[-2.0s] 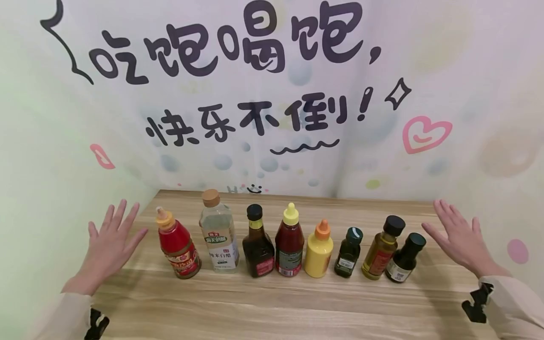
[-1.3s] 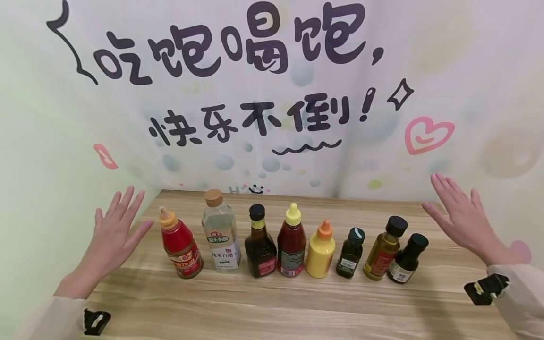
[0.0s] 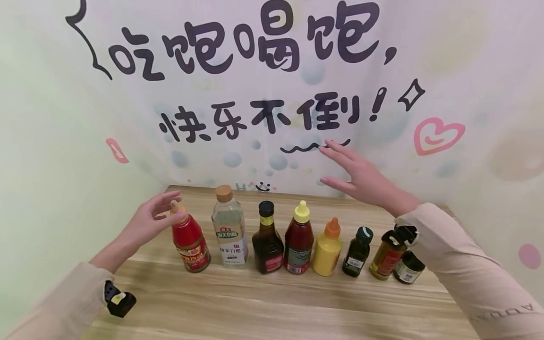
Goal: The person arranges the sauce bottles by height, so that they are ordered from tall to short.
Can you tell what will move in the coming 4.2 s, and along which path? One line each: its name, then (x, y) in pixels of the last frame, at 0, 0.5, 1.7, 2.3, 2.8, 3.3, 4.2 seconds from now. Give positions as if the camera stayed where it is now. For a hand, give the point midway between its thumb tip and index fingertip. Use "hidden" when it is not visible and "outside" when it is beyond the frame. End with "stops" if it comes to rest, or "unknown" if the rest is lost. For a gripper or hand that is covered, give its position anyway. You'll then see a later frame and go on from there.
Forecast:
clear white vinegar bottle with tan cap: (230, 230) (230, 230) (230, 230) (230, 229) (229, 230) (227, 224) (216, 196)
left hand: (182, 201) (182, 206) (190, 213) (186, 217) stops
right hand: (320, 165) (276, 164) (218, 194) (218, 196) (216, 196) (214, 190) (203, 161)

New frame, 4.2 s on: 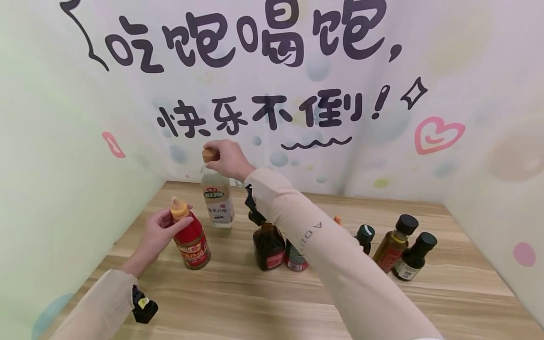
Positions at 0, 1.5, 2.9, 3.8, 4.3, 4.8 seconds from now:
right hand: (204, 157) (200, 158) (230, 154) (293, 188) (300, 205) (298, 211)

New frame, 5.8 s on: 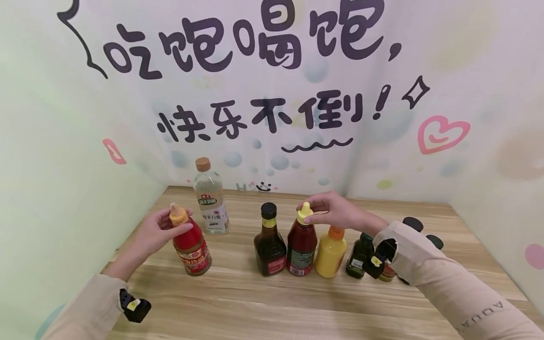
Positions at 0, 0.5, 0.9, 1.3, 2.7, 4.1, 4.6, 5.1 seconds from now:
bright red squeeze bottle with orange cap: (190, 244) (191, 239) (206, 235) (225, 226) (245, 211) stops
left hand: (190, 216) (191, 208) (211, 206) (228, 198) (249, 185) (241, 182) stops

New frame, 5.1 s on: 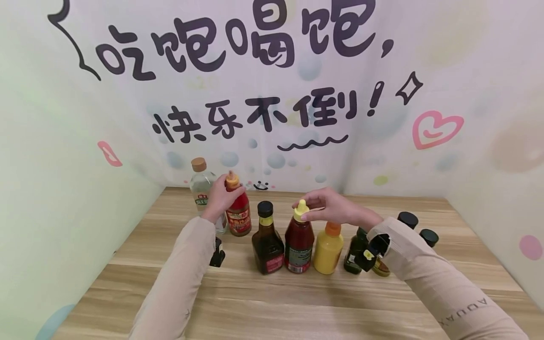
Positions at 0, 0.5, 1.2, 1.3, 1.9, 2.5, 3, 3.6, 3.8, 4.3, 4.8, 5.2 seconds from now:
dark red squeeze bottle with yellow cap: (298, 241) (298, 241) (298, 241) (298, 241) (298, 241) (298, 241) (298, 241) (298, 241) (298, 241) (299, 243) (299, 240) (300, 226)
left hand: (237, 181) (236, 170) (234, 168) (236, 170) (262, 200) (271, 215) (272, 217) stops
right hand: (296, 215) (296, 214) (295, 214) (295, 214) (296, 214) (295, 214) (295, 214) (295, 215) (295, 215) (295, 215) (297, 213) (297, 198)

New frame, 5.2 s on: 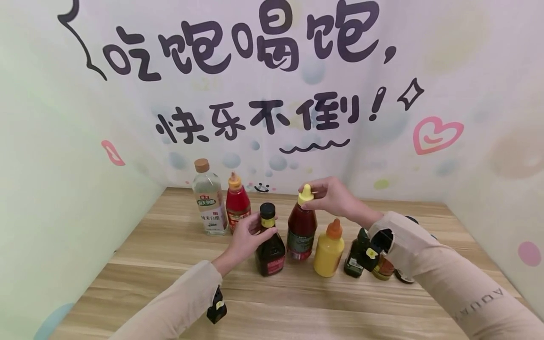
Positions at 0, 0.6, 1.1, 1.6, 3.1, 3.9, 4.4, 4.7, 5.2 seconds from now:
dark red squeeze bottle with yellow cap: (302, 228) (293, 214) (278, 204) (270, 198) stops
right hand: (299, 200) (289, 185) (271, 183) (264, 184) (262, 181) (297, 181) (329, 185) (353, 190) (386, 205)

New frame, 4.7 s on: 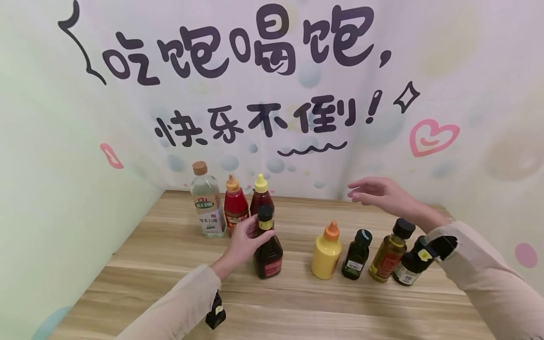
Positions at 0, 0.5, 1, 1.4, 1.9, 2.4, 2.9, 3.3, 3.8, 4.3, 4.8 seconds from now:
dark brown sauce bottle with black cap and yellow neck band: (267, 248) (267, 248) (267, 248) (267, 248) (267, 249) (267, 249) (265, 251) (261, 252) (265, 249) (278, 235) (289, 223)
left hand: (271, 223) (272, 224) (271, 223) (271, 224) (270, 223) (270, 225) (268, 226) (265, 225) (271, 221) (284, 209) (294, 197)
right hand: (349, 192) (383, 207) (392, 221) stops

